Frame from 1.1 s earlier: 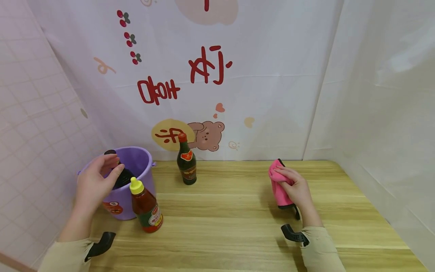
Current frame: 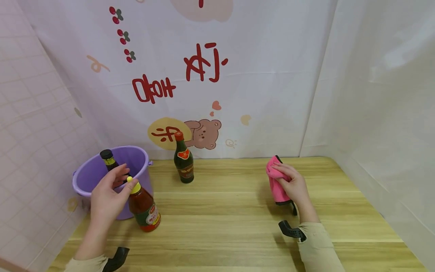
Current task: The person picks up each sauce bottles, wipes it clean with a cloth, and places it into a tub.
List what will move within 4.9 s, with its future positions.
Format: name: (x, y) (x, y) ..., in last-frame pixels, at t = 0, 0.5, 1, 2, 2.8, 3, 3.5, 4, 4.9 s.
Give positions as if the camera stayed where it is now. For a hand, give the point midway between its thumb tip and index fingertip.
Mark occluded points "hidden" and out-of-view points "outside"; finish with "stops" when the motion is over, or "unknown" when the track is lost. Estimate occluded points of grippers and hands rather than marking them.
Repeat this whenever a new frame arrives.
red sauce bottle with yellow cap: (144, 206) (144, 206) (145, 207) (151, 205) (196, 187) (207, 186) (225, 185) (232, 185) (232, 185)
left hand: (131, 174) (129, 179) (132, 183) (140, 185) (192, 167) (205, 163) (227, 161) (236, 162) (235, 160)

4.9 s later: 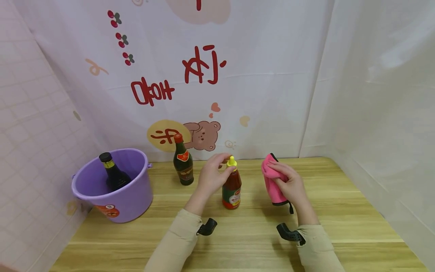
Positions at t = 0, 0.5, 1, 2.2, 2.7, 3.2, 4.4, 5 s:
pink cloth with black trim: (273, 181) (257, 180) (250, 182) (252, 191) (253, 195) (254, 202) (255, 203) (257, 184)
right hand: (271, 172) (255, 173) (246, 175) (248, 189) (249, 194) (249, 200) (251, 202) (253, 179)

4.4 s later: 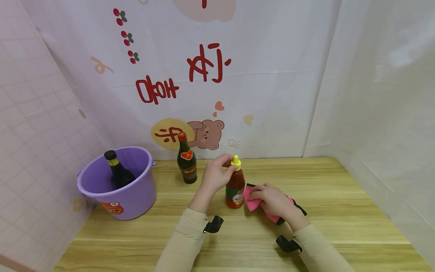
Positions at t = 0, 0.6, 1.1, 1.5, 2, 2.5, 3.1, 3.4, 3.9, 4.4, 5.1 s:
pink cloth with black trim: (258, 202) (262, 183) (254, 181) (253, 183) (254, 188) (255, 192) (256, 194) (256, 196) (257, 199) (256, 202) (257, 206)
right hand: (255, 201) (257, 178) (250, 175) (249, 178) (251, 184) (252, 189) (253, 191) (253, 194) (252, 197) (252, 200) (250, 203)

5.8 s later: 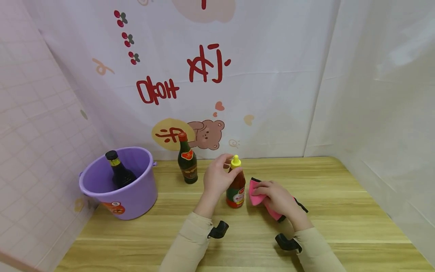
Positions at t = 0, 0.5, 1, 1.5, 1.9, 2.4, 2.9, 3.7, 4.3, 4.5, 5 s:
pink cloth with black trim: (262, 200) (267, 193) (261, 181) (252, 174) (251, 179) (254, 187) (255, 191) (256, 198) (256, 202) (256, 202) (261, 187)
right hand: (259, 197) (263, 188) (258, 176) (248, 168) (247, 174) (249, 182) (252, 187) (251, 195) (249, 200) (248, 201) (256, 182)

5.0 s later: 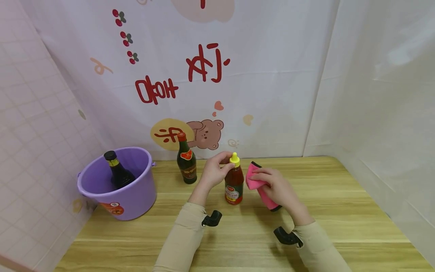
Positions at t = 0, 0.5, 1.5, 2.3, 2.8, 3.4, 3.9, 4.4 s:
pink cloth with black trim: (261, 187) (251, 178) (249, 187) (252, 194) (253, 197) (254, 201) stops
right hand: (256, 182) (246, 174) (245, 186) (246, 193) (248, 196) (248, 201) stops

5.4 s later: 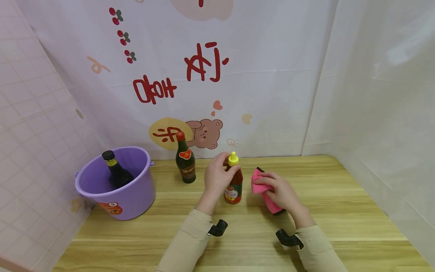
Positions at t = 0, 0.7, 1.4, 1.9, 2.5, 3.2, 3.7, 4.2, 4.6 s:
pink cloth with black trim: (265, 192) (264, 187) (247, 174) (247, 180) (249, 191) (252, 200) (252, 202) (256, 194) (253, 177)
right hand: (261, 187) (261, 182) (243, 169) (243, 176) (245, 187) (245, 198) (245, 200) (251, 190) (249, 172)

